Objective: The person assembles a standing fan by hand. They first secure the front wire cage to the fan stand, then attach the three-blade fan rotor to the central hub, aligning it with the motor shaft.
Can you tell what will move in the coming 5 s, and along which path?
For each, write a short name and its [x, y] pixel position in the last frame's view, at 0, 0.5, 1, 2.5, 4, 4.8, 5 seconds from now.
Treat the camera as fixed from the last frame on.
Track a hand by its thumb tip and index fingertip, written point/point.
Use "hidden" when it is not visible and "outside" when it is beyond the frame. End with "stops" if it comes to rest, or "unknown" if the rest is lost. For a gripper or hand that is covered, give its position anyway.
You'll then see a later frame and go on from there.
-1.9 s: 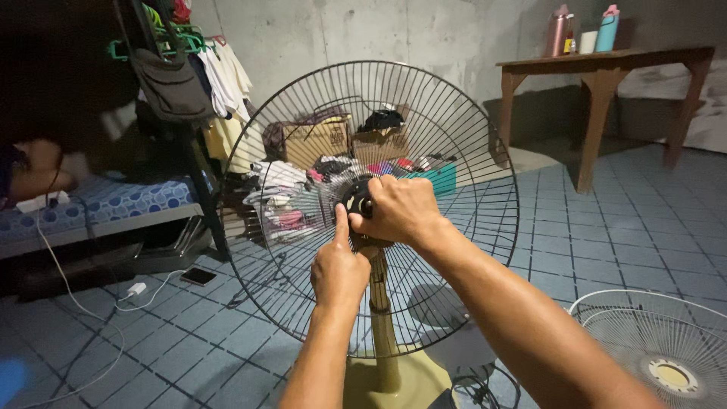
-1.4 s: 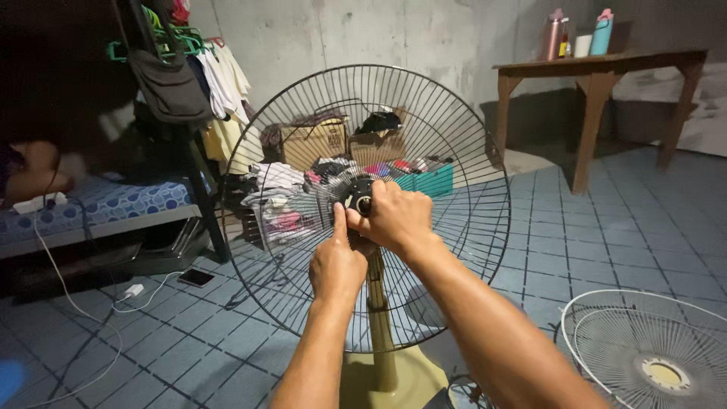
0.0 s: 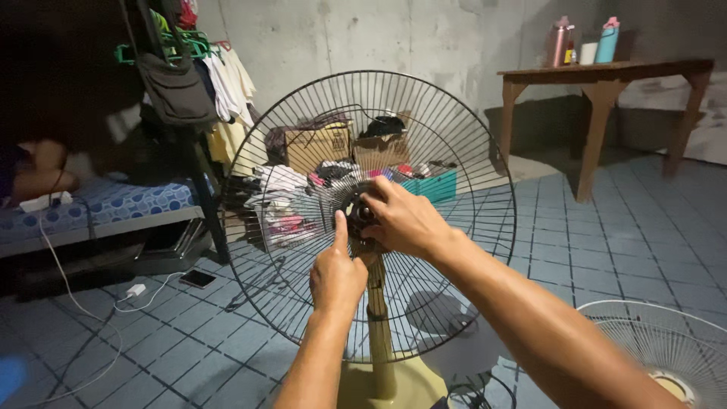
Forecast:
left hand: [356, 259]/[337, 209] [368, 261]/[335, 209] [374, 263]/[335, 212] [365, 262]/[336, 220] [375, 271]/[336, 218] [373, 274]/[337, 218] [379, 270]/[336, 222]
right hand: [367, 236]/[363, 198] [364, 238]/[354, 199] [363, 235]/[357, 197] [366, 237]/[371, 196] [354, 227]/[381, 195] [343, 217]/[382, 206] [346, 229]/[387, 206]

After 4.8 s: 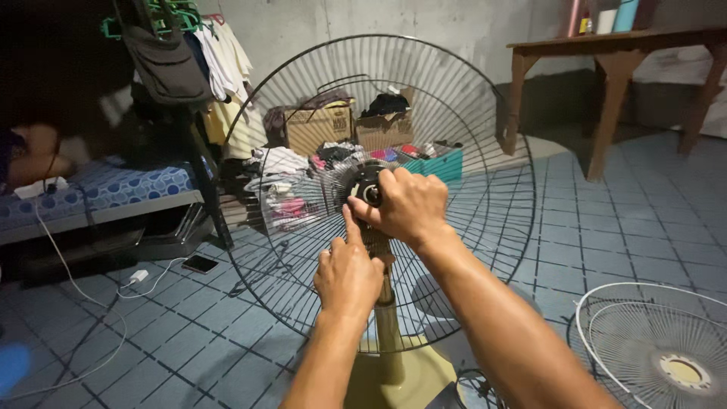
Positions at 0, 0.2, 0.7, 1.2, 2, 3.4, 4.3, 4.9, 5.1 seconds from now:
left hand: [380, 262]/[342, 203] [386, 258]/[341, 208] [367, 266]/[341, 207] [372, 263]/[341, 209] [389, 262]/[340, 204] [369, 249]/[340, 205] [347, 239]/[319, 231] [340, 247]/[310, 221] [341, 246]/[310, 221]
right hand: [349, 203]/[390, 191] [352, 215]/[396, 191] [367, 224]/[374, 178] [372, 223]/[371, 179] [364, 216]/[371, 177] [379, 217]/[389, 173] [369, 198]/[370, 190] stops

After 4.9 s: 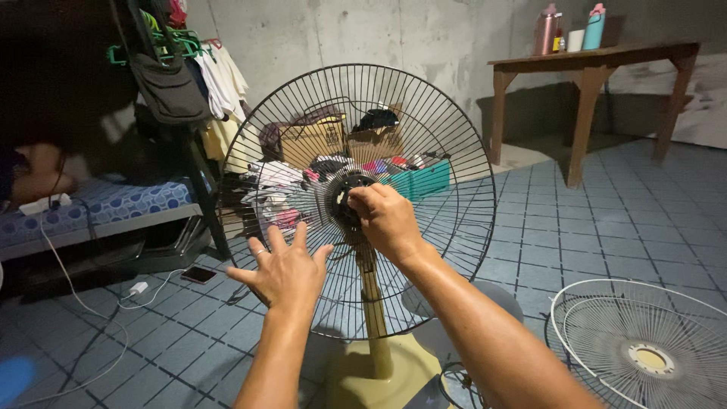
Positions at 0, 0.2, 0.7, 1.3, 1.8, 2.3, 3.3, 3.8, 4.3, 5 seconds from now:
left hand: [328, 249]/[301, 226] [328, 248]/[301, 226] [329, 248]/[302, 224] [326, 249]/[299, 225] [327, 250]/[301, 231] [346, 254]/[320, 235] [349, 255]/[312, 247] [353, 250]/[315, 238] stops
right hand: [350, 202]/[352, 194] [352, 201]/[354, 194] [352, 202]/[351, 193] [352, 202]/[350, 192] [357, 228]/[350, 185] [350, 224]/[364, 190] stops

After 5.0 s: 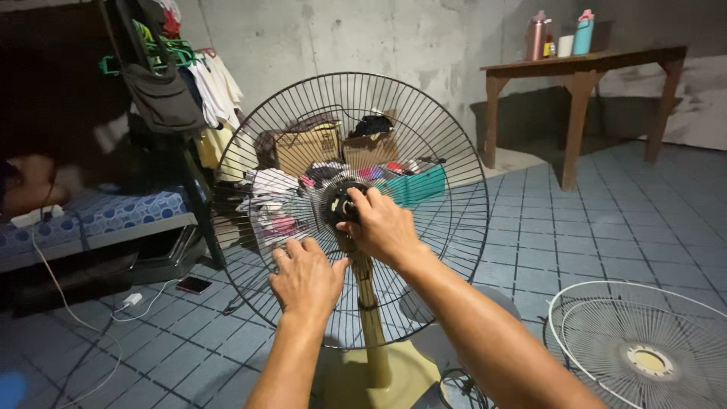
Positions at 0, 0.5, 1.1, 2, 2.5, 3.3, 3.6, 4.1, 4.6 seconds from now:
black plastic lock nut: [350, 206] [348, 208] [348, 220] stops
gray three-blade fan rotor: [449, 320] [449, 320] [449, 320] [449, 320] [449, 320] [450, 324] [453, 321] [496, 305] [553, 311]
left hand: [347, 262]/[307, 249] [353, 257]/[326, 247] [405, 290]/[394, 260] [501, 362]/[499, 337] [474, 373]/[461, 354] [478, 378]/[459, 361] [475, 371]/[460, 357] [502, 347]/[477, 328] [552, 325]/[525, 326]
right hand: [341, 229]/[352, 189] [360, 242]/[356, 207] [412, 286]/[405, 263] [511, 349]/[505, 334] [515, 365]/[512, 356] [468, 355]/[474, 355] [477, 351]/[476, 350] [537, 360]/[532, 350] [602, 406]/[598, 391]

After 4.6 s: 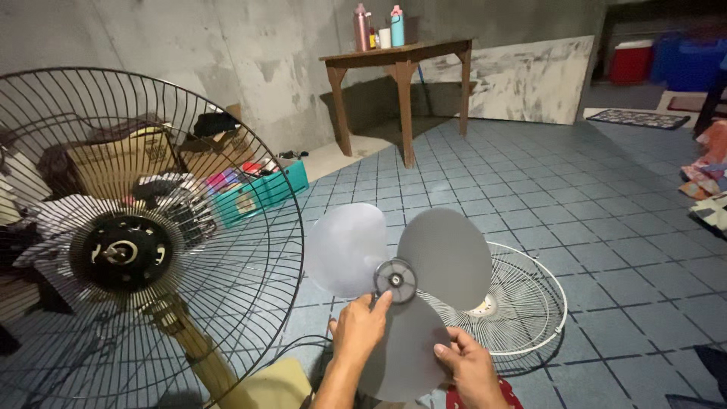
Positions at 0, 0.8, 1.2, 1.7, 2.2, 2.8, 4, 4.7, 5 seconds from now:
gray three-blade fan rotor: [395, 279] [417, 253] [362, 246] [241, 259] [157, 273] [40, 269] [74, 267] [89, 267] [103, 264]
left hand: [387, 295]/[371, 302] [405, 274]/[389, 286] [344, 277]/[325, 285] [216, 293]/[201, 298] [122, 312]/[114, 317] [14, 305]/[30, 351] [47, 302]/[51, 317] [63, 304]/[79, 318] [78, 298]/[88, 314]
right hand: [437, 347]/[434, 336] [462, 334]/[467, 314] [421, 326]/[421, 303] [320, 336]/[317, 311] [248, 348]/[246, 321] [170, 275]/[172, 252] [155, 268]/[146, 254] [141, 267]/[139, 267] [161, 267]/[159, 263]

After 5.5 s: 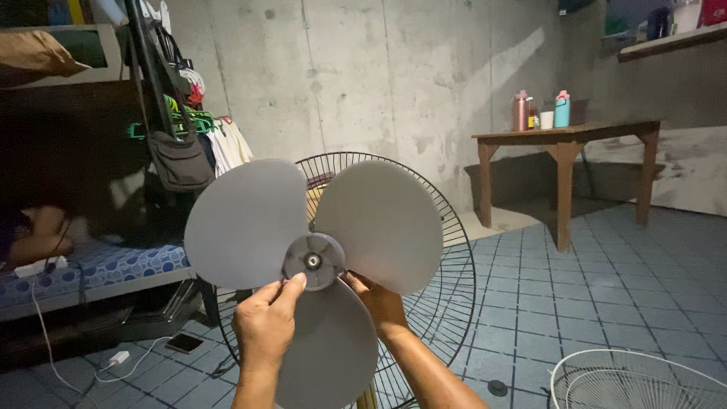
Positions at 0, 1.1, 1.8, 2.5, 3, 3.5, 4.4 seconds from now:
gray three-blade fan rotor: [314, 261] [344, 282] [344, 304] [343, 287] [345, 273] [347, 273] [350, 276]
left hand: [298, 278]/[295, 287] [326, 296]/[319, 303] [329, 320]/[318, 327] [329, 302]/[316, 316] [331, 285]/[321, 303] [330, 286]/[323, 289] [332, 288]/[326, 285]
right hand: [350, 287]/[344, 270] [370, 314]/[351, 306] [391, 330]/[354, 317] [369, 295]/[342, 291] [368, 282]/[341, 278] [369, 283]/[346, 277] [371, 287]/[345, 286]

